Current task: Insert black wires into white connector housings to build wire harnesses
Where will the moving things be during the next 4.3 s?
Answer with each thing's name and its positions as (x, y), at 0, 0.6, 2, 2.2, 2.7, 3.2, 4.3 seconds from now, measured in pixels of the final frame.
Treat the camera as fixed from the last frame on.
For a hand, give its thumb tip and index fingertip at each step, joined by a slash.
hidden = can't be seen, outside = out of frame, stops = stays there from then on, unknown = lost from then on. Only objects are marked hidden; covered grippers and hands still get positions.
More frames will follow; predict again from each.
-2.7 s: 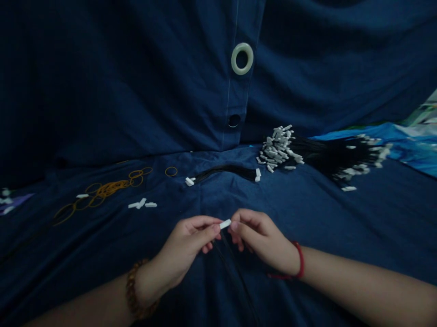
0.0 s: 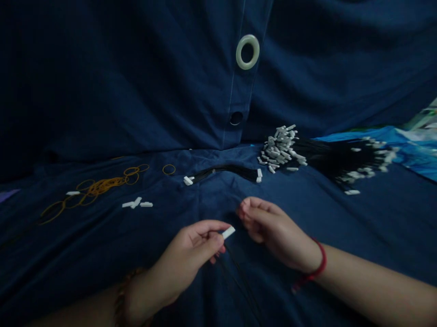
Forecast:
black wire harness with white connector housings: (227, 235) (230, 241) (220, 232) (219, 230) (220, 232) (220, 231) (229, 238)
left hand: (226, 235)/(231, 227) (232, 247)/(228, 239) (217, 234)/(221, 221) (215, 233)/(219, 220) (218, 234)/(222, 222) (217, 234)/(221, 222) (230, 241)/(233, 234)
right hand: (244, 206)/(241, 211) (237, 231)/(239, 237) (247, 232)/(247, 243) (250, 232)/(258, 247) (250, 241)/(258, 254) (248, 236)/(253, 254) (238, 241)/(236, 251)

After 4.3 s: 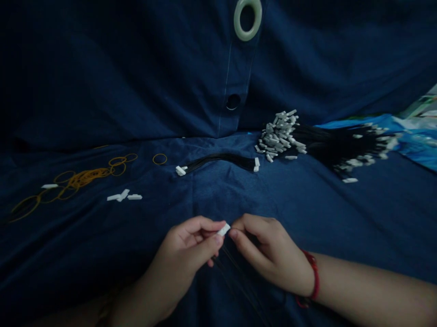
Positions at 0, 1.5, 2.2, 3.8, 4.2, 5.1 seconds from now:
right hand: (235, 235)/(232, 244) (236, 233)/(241, 248) (238, 234)/(244, 243) unknown

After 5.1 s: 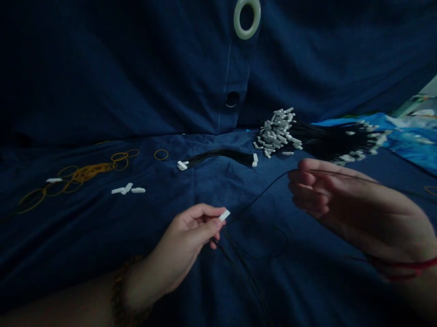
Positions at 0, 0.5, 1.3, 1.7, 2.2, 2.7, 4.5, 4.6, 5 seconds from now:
black wire harness with white connector housings: (224, 219) (227, 222) (233, 235) (235, 239) (225, 223) (224, 221) (228, 224) stops
left hand: (226, 221)/(228, 213) (229, 224)/(230, 218) (232, 236)/(236, 231) (236, 241)/(239, 236) (226, 223)/(228, 219) (225, 221)/(227, 215) (228, 227)/(230, 219) stops
right hand: (328, 178)/(307, 168) (292, 205)/(291, 217) (247, 239)/(255, 249) (245, 240)/(254, 249) (292, 250)/(274, 226) (311, 325)/outside (403, 201)/(369, 262) unknown

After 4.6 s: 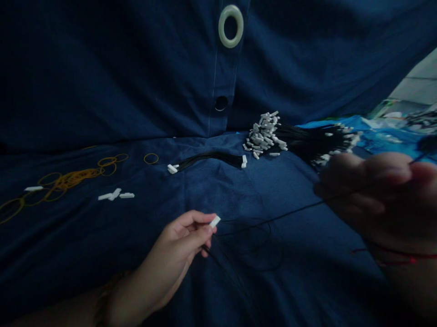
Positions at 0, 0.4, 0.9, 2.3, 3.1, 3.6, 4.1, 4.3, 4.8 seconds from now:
black wire harness with white connector housings: (214, 224) (216, 225) (222, 238) (207, 215) (216, 224) (215, 223) (216, 223) (218, 227) (223, 233)
left hand: (217, 226)/(218, 220) (215, 229)/(218, 221) (222, 240)/(224, 232) (210, 214)/(211, 208) (218, 227)/(219, 220) (216, 225)/(220, 219) (218, 226)/(221, 220) (219, 230)/(222, 223) (222, 234)/(226, 229)

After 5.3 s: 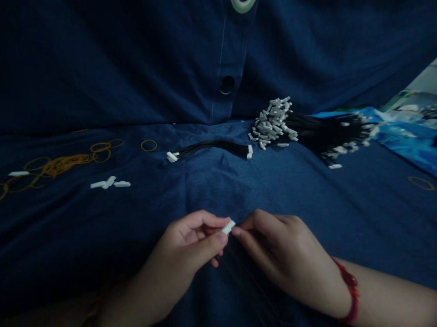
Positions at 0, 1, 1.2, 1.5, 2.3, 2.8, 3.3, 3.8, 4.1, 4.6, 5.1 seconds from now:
black wire harness with white connector housings: (229, 230) (215, 215) (216, 214) (220, 219) (220, 220) (220, 219) (223, 225) (219, 223) stops
left hand: (229, 232)/(232, 225) (217, 217)/(220, 207) (219, 217)/(220, 207) (222, 221)/(223, 211) (221, 223)/(223, 214) (219, 222)/(222, 213) (223, 228)/(225, 217) (218, 226)/(223, 215) stops

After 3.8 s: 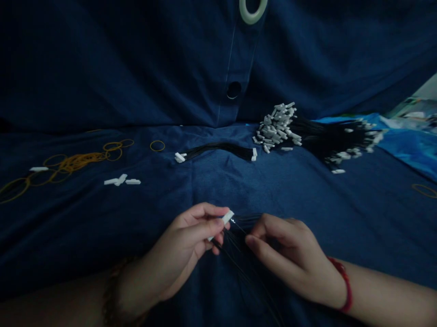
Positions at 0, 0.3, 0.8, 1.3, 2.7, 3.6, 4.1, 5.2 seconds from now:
black wire harness with white connector housings: (226, 221) (226, 221) (226, 220) (227, 220) (221, 210) (224, 214) (226, 215) (231, 223)
left hand: (225, 223)/(230, 213) (224, 223)/(230, 213) (224, 222)/(229, 212) (224, 222)/(229, 213) (222, 211)/(223, 204) (225, 216)/(226, 209) (226, 218)/(228, 210) (231, 224)/(234, 219)
right hand: (252, 240)/(258, 253) (251, 239)/(259, 252) (252, 240)/(261, 250) (254, 239)/(264, 250) (305, 301)/(305, 323) (295, 228)/(281, 246) unknown

